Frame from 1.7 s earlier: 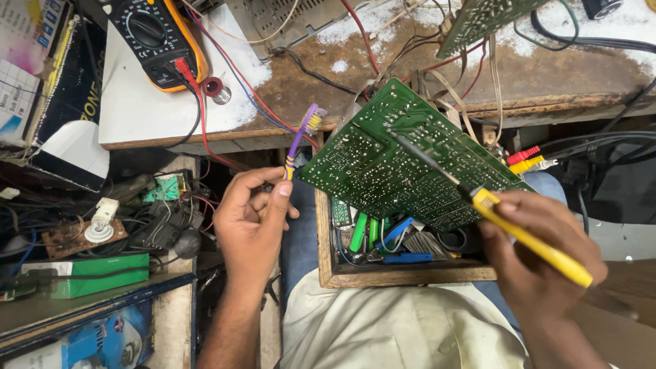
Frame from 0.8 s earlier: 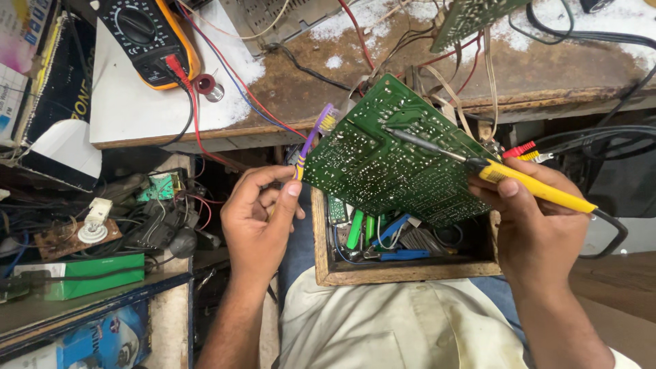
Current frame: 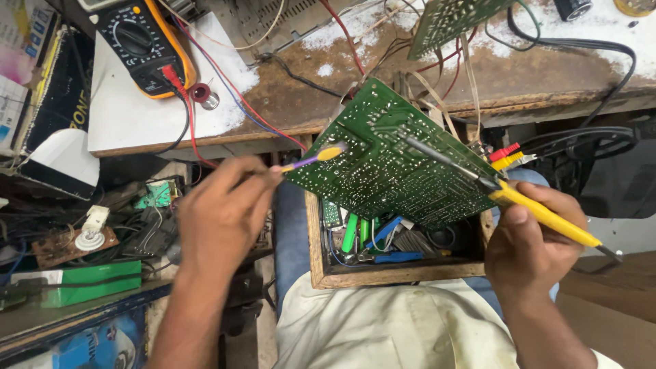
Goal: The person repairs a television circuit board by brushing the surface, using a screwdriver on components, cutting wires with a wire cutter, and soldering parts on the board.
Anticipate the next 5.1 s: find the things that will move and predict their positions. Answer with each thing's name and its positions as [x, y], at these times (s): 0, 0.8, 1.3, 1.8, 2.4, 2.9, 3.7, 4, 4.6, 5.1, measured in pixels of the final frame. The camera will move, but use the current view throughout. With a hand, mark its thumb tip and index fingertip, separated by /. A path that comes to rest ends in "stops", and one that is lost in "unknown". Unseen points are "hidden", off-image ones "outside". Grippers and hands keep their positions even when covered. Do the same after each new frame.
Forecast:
purple and yellow toothbrush: [288, 168] [266, 176] [275, 174] [278, 175] [298, 169] [270, 159] [277, 168] [297, 156] [331, 143] [202, 148]
yellow soldering iron: [504, 193] [489, 180] [482, 178] [484, 166] [489, 156] [499, 170] [479, 169] [485, 171] [483, 172] [484, 178]
left hand: [274, 182]/[274, 175] [257, 189]/[248, 182] [265, 187]/[260, 178] [269, 189]/[262, 181] [290, 184]/[283, 171] [257, 173]/[258, 167] [269, 183]/[260, 173] [287, 173]/[279, 162] [319, 160]/[316, 148] [199, 164]/[190, 164]
right hand: [519, 210]/[527, 197] [496, 198]/[512, 177] [491, 190]/[503, 174] [503, 176]/[503, 161] [513, 163]/[503, 154] [525, 182]/[515, 165] [499, 182]/[501, 166] [503, 183]/[505, 166] [497, 186]/[503, 169] [503, 192]/[508, 174]

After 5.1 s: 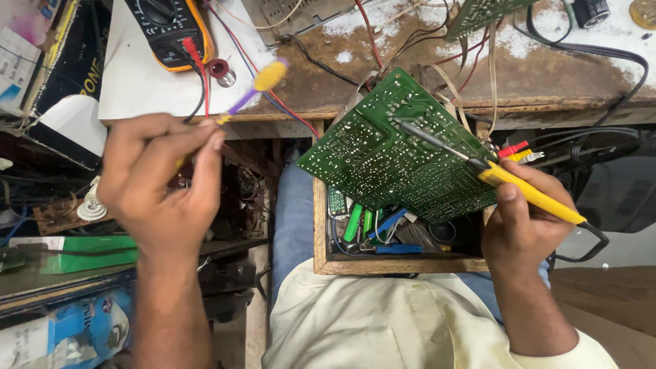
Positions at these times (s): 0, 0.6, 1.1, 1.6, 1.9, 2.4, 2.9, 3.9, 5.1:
purple and yellow toothbrush: [224, 118] [266, 138] [299, 146] [359, 132] [274, 152] [245, 99] [249, 27] [250, 70] [250, 70]
yellow soldering iron: [492, 173] [493, 164] [491, 163] [492, 165] [496, 175] [567, 223] [582, 198] [553, 230] [630, 255]
large green and brown TV circuit board: [402, 154] [402, 154] [402, 154] [402, 154] [402, 154] [402, 154] [402, 154] [415, 180] [442, 209]
left hand: [219, 134]/[211, 133] [257, 153]/[248, 145] [286, 160]/[282, 152] [344, 146]/[345, 138] [254, 163]/[251, 161] [243, 140]/[243, 106] [273, 66]/[267, 45] [405, 153]/[375, 98] [412, 255]/[426, 155]
right hand: [511, 187]/[515, 171] [516, 178]/[510, 165] [506, 174]/[511, 159] [513, 175]/[509, 161] [517, 188]/[517, 171] [556, 254]/[592, 235] [505, 221]/[559, 223] [443, 223]/[504, 249] [505, 228]/[572, 218]

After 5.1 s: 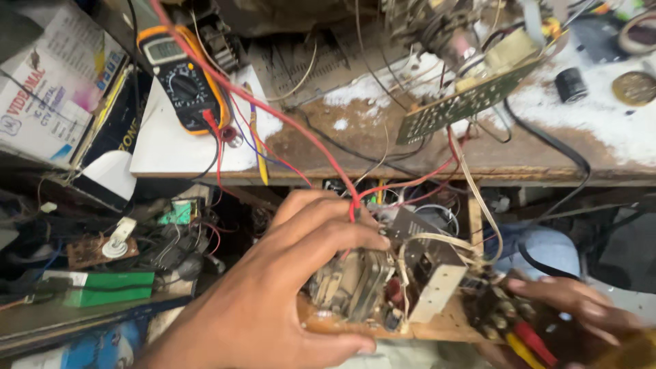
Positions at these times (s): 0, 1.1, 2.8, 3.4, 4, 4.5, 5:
yellow soldering iron: [625, 348] [577, 205] outside hidden hidden hidden hidden
large green and brown TV circuit board: [420, 282] [427, 170] [385, 144] stops
blue-handled wire cutter: [377, 293] [377, 293] [377, 293] [374, 266] [370, 237] [363, 243] [359, 256]
left hand: [360, 348]/[374, 251] [387, 252]/[365, 186] [355, 263]/[356, 248] [404, 299]/[417, 299] [380, 241]/[377, 225] [363, 234]/[361, 219] [372, 262]/[374, 254]
right hand: [494, 301]/[563, 299] [473, 223]/[541, 227] outside [628, 251]/[624, 253] [414, 328]/[421, 306] [395, 318]/[413, 301] [394, 324]/[421, 306]

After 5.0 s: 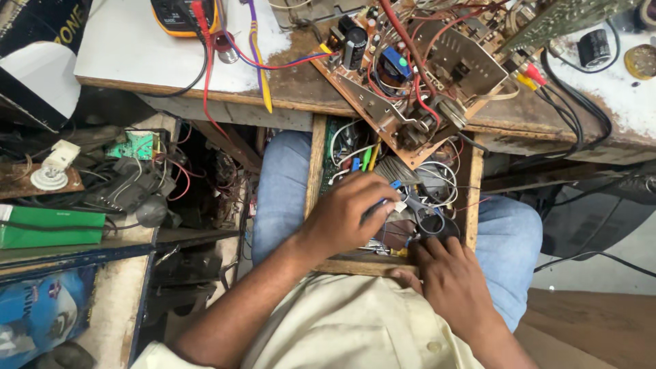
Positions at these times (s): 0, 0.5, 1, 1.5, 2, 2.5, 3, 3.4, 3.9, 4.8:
large green and brown TV circuit board: [420, 77] [420, 77] [420, 77] [422, 80] [435, 99] [483, 178] [429, 192] [436, 197] [443, 189] [439, 172]
yellow-handled screwdriver: hidden hidden hidden hidden hidden hidden [438, 270] [542, 316] [455, 265] [470, 232]
blue-handled wire cutter: [377, 200] [372, 178] [373, 200] stops
left hand: [390, 206]/[393, 199] [398, 207]/[401, 195] [401, 226]/[410, 213] [457, 153]/[422, 80] [459, 138]/[433, 87] [439, 172]/[418, 91] [405, 187]/[395, 108] [403, 184]/[393, 105] [408, 174]/[390, 97] [420, 149]/[393, 85]
right hand: [394, 272]/[418, 256] [395, 263]/[414, 258] [398, 259]/[419, 252] [397, 261]/[421, 258] [399, 268]/[421, 260] [400, 258]/[422, 254] [433, 282]/[436, 259] [571, 356]/[583, 334] [435, 284]/[483, 260] [427, 246]/[445, 208]

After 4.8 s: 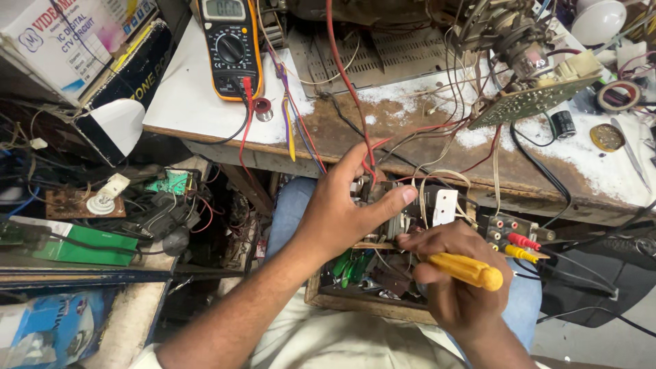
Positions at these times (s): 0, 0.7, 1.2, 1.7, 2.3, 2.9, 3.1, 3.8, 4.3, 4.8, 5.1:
large green and brown TV circuit board: [430, 217] [427, 193] [441, 212] [431, 231] [418, 233] [422, 232] [422, 220] [420, 213] [406, 195] [415, 142] [422, 140]
yellow-handled screwdriver: [451, 264] [496, 221] [545, 270] [522, 304] [473, 291] [509, 297] [514, 281] [631, 305] [529, 237] [581, 175] [581, 172]
left hand: [410, 194]/[391, 145] [362, 190]/[363, 117] [400, 250]/[397, 178] [404, 276]/[415, 195] [389, 280]/[406, 203] [391, 276]/[400, 199] [397, 267]/[401, 189] [350, 195]/[362, 157] [359, 142]/[366, 152] [348, 92]/[375, 101] [347, 94]/[372, 104]
right hand: [415, 274]/[432, 245] [479, 230]/[490, 205] [505, 264]/[529, 257] [516, 316]/[507, 276] [501, 325]/[476, 284] [504, 313]/[490, 275] [541, 307]/[526, 272] [602, 287]/[619, 281] [540, 246]/[548, 237] [582, 185]/[588, 172] [451, 274]/[441, 258]

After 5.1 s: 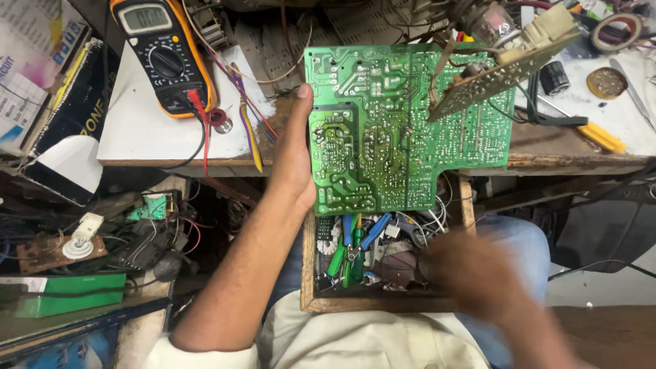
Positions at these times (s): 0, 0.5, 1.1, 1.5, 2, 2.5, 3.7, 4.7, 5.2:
large green and brown TV circuit board: [400, 123] [404, 154] [401, 166] [395, 164] [372, 165] [368, 166] [371, 163] [368, 160] [384, 157]
blue-handled wire cutter: [361, 232] [338, 243] [363, 249] [384, 254] [390, 139] [392, 138] [393, 133] [379, 121] [359, 143]
left hand: [303, 91]/[337, 94] [318, 112]/[342, 119] [323, 128]/[340, 131] [323, 129]/[340, 132] [326, 132]/[340, 130] [328, 131]/[339, 131] [327, 131]/[342, 130] stops
right hand: [449, 264]/[436, 250] [362, 290]/[337, 264] [372, 290]/[353, 280] [389, 250]/[392, 209] [404, 157]/[408, 114] [410, 154]/[411, 116] [400, 171]/[395, 130] [392, 169]/[373, 122] [363, 178]/[371, 134]

